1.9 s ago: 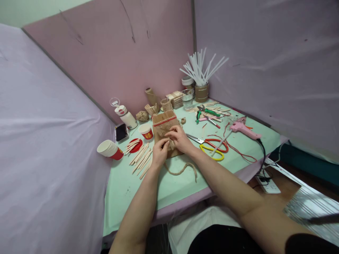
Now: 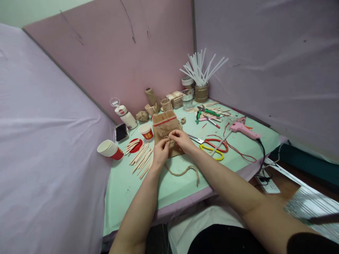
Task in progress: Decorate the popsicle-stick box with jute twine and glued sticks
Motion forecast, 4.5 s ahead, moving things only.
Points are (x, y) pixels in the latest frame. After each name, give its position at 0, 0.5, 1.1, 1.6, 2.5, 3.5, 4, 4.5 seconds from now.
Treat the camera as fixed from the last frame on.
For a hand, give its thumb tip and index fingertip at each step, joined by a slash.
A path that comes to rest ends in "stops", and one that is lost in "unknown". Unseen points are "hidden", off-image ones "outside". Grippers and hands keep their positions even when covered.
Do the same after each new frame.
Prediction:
left hand: (169, 142)/(171, 139) (171, 142)/(173, 141) (168, 139)/(168, 141) (168, 139)/(167, 139) (176, 144)/(175, 148) (171, 140)/(172, 144) (174, 143)/(174, 148) (167, 140)/(169, 140)

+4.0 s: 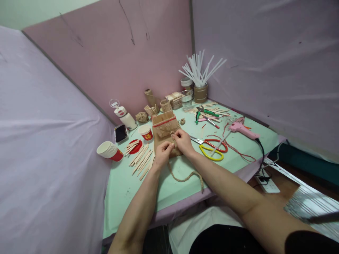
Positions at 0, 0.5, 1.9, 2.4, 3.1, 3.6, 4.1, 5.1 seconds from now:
left hand: (174, 143)/(174, 149) (167, 141)/(168, 141) (173, 145)/(176, 146) (165, 140)/(167, 141) (165, 140)/(168, 142) (166, 140)/(167, 142) (168, 142)/(170, 140) (164, 140)/(166, 141)
right hand: (173, 134)/(176, 138) (172, 138)/(167, 133) (174, 130)/(173, 135) (174, 132)/(176, 127) (168, 139)/(166, 139) (169, 137)/(167, 139) (170, 135)/(169, 136) (168, 138)/(168, 141)

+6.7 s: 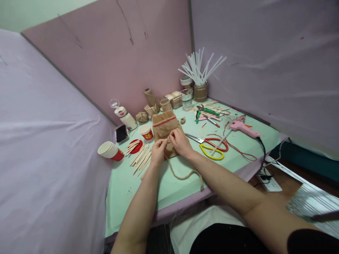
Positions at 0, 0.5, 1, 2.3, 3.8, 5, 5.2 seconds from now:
left hand: (168, 139)/(169, 142) (169, 140)/(170, 143) (166, 140)/(167, 141) (167, 140)/(168, 140) (173, 144)/(173, 144) (169, 140)/(170, 142) (169, 141)/(170, 142)

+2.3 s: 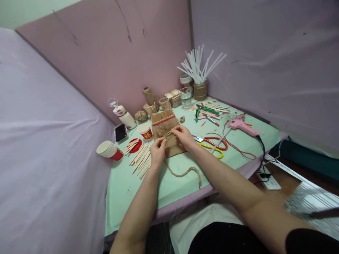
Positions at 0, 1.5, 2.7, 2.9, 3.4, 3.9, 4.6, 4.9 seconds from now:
left hand: (166, 139)/(167, 139) (172, 143)/(172, 143) (168, 140)/(169, 141) (168, 140)/(169, 141) (167, 139)/(167, 140) (170, 140)/(170, 143) (167, 138)/(166, 137) (167, 139)/(165, 138)

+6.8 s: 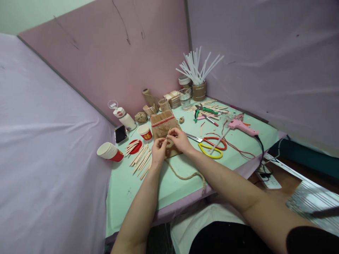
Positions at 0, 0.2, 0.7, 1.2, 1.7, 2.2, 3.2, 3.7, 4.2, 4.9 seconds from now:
left hand: (167, 139)/(166, 139) (167, 140)/(167, 141) (166, 140)/(166, 141) (165, 140)/(166, 140) (164, 141)/(163, 143) (164, 140)/(164, 141) (172, 143)/(171, 146) (169, 140)/(169, 143) (169, 140)/(169, 143) (173, 142)/(173, 147)
right hand: (168, 136)/(169, 135) (168, 136)/(168, 133) (169, 137)/(168, 135) (166, 137)/(166, 138) (164, 140)/(164, 142) (164, 139)/(165, 140) (172, 133)/(172, 136) (167, 134)/(169, 138) (167, 137)/(169, 139) (169, 135)/(172, 139)

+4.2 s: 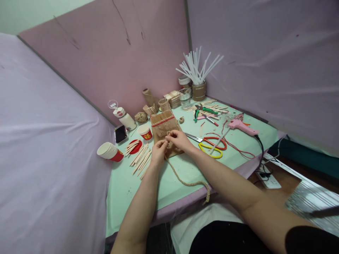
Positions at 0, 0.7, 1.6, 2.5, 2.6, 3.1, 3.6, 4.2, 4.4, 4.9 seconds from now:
left hand: (169, 140)/(169, 143) (173, 142)/(173, 147) (168, 141)/(168, 141) (167, 141)/(168, 140) (167, 140)/(168, 140) (168, 141)/(169, 141) (171, 143)/(173, 144) (174, 146)/(175, 148) (174, 146)/(175, 148) (171, 143)/(171, 145)
right hand: (167, 137)/(169, 139) (169, 135)/(172, 139) (173, 138)/(167, 131) (168, 136)/(168, 137) (168, 135)/(168, 136) (170, 133)/(166, 132) (172, 132)/(171, 134) stops

